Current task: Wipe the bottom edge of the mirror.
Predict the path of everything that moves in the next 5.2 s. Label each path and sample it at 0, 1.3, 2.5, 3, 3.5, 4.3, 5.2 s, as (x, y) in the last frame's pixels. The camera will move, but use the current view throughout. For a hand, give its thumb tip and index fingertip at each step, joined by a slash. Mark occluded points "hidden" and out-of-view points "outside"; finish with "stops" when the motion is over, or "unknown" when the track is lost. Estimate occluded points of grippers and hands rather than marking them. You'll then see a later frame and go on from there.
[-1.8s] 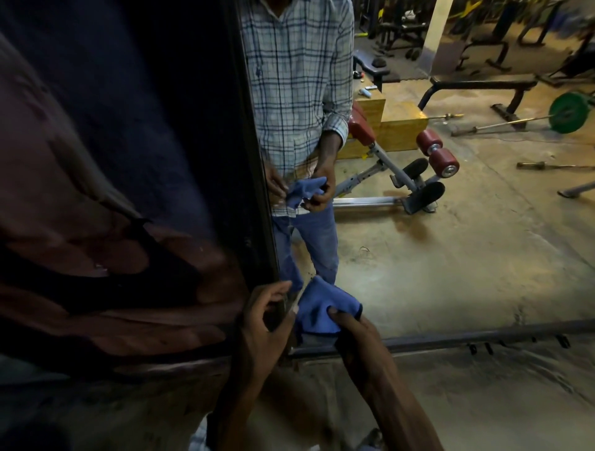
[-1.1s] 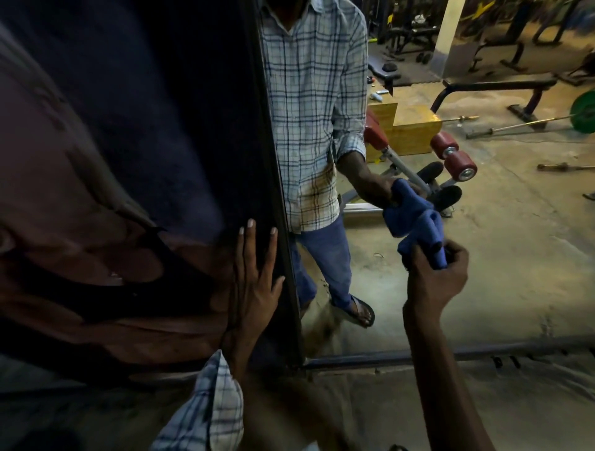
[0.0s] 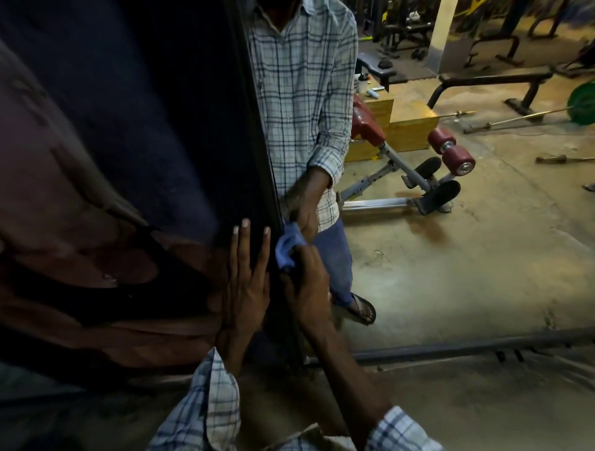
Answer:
blue cloth: (289, 250) (444, 215) (465, 234) (495, 206) (420, 237) (507, 174) (506, 262)
left hand: (263, 265)/(258, 226) (305, 263)/(304, 225) (361, 269)/(347, 222) (387, 259)/(375, 213) (393, 251)/(372, 211) (440, 231)/(425, 195) (449, 236)/(438, 198)
right hand: (288, 268)/(291, 250) (426, 218)/(444, 214) (445, 243)/(463, 240) (473, 216)/(492, 209) (416, 254)/(423, 240) (494, 184)/(510, 181) (498, 263)/(508, 271)

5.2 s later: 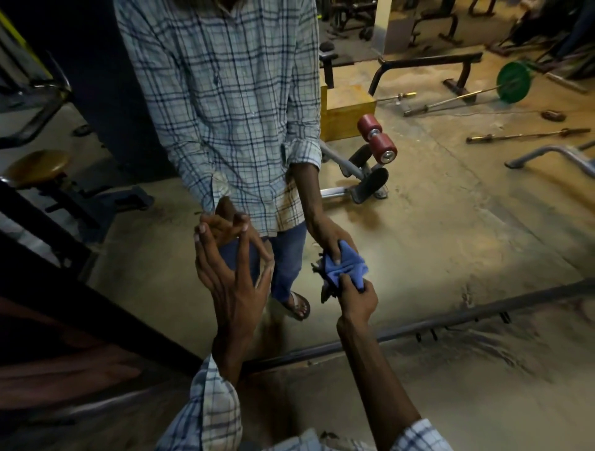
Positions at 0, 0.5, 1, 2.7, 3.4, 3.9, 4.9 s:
blue cloth: (347, 274) (358, 265) (357, 224) (428, 228) (432, 234) (505, 202) (491, 216)
left hand: (271, 259)/(238, 225) (313, 266)/(279, 224) (322, 255)/(281, 226) (347, 253)/(300, 234) (401, 236)/(348, 219) (442, 237)/(407, 213) (466, 227)/(434, 201)
right hand: (340, 276)/(347, 284) (354, 267)/(361, 274) (353, 238)/(359, 224) (424, 239)/(436, 226) (434, 247)/(435, 232) (500, 216)/(512, 201) (494, 229)/(494, 215)

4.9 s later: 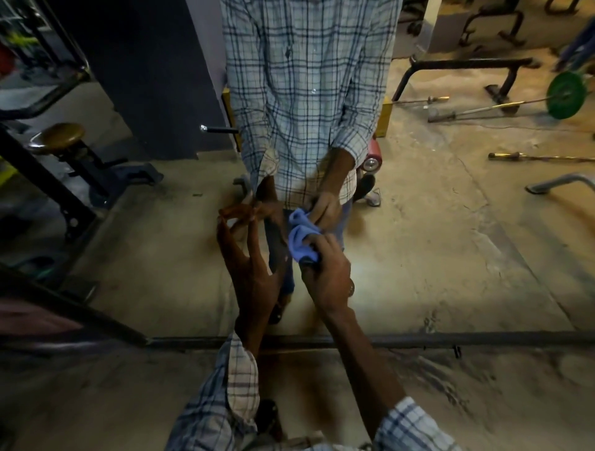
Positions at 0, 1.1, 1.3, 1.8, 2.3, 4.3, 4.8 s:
blue cloth: (303, 243) (358, 248) (347, 213) (384, 219) (425, 239) (499, 228) (481, 238)
left hand: (287, 249)/(246, 220) (309, 255)/(277, 217) (317, 253)/(290, 214) (338, 257)/(322, 212) (364, 259)/(350, 215) (446, 233)/(429, 196) unknown
right hand: (303, 256)/(306, 243) (346, 253)/(357, 252) (338, 220)/(349, 214) (380, 214)/(385, 220) (415, 238)/(423, 244) (501, 245)/(498, 222) (488, 246)/(481, 228)

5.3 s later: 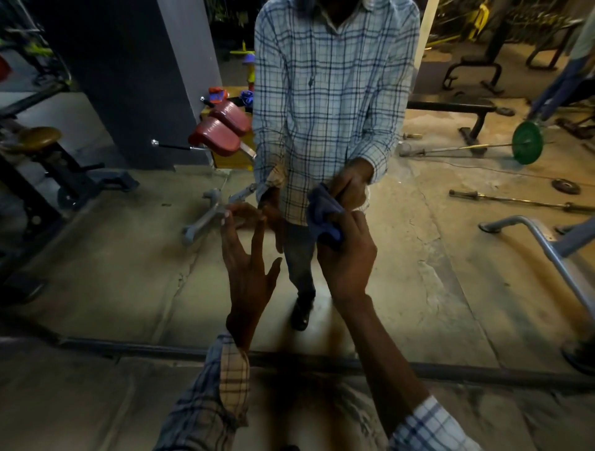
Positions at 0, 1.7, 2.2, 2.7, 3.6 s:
blue cloth: (324, 223) (415, 233) (436, 242) (457, 250) (481, 256)
left hand: (280, 254)/(254, 217) (356, 260)/(336, 220) (374, 263)/(357, 221) (378, 264)/(361, 222) (404, 264)/(404, 223)
right hand: (324, 242)/(330, 221) (409, 245)/(419, 234) unknown

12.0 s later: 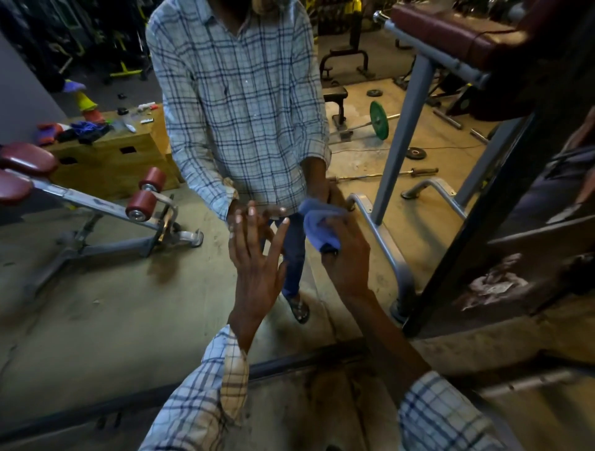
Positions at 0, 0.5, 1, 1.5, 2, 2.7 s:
blue cloth: (323, 229) (337, 247) (368, 237) (391, 232) (415, 223) (442, 223)
left hand: (286, 258)/(274, 220) (300, 256)/(282, 218) (319, 253)/(305, 216) (337, 251)/(329, 217) (355, 255)/(351, 219) (397, 233)/(401, 197)
right hand: (328, 246)/(327, 222) (343, 261)/(338, 246) (376, 250)/(370, 233) (397, 241)/(391, 228) (423, 234)/(419, 222) (447, 227)/(437, 218)

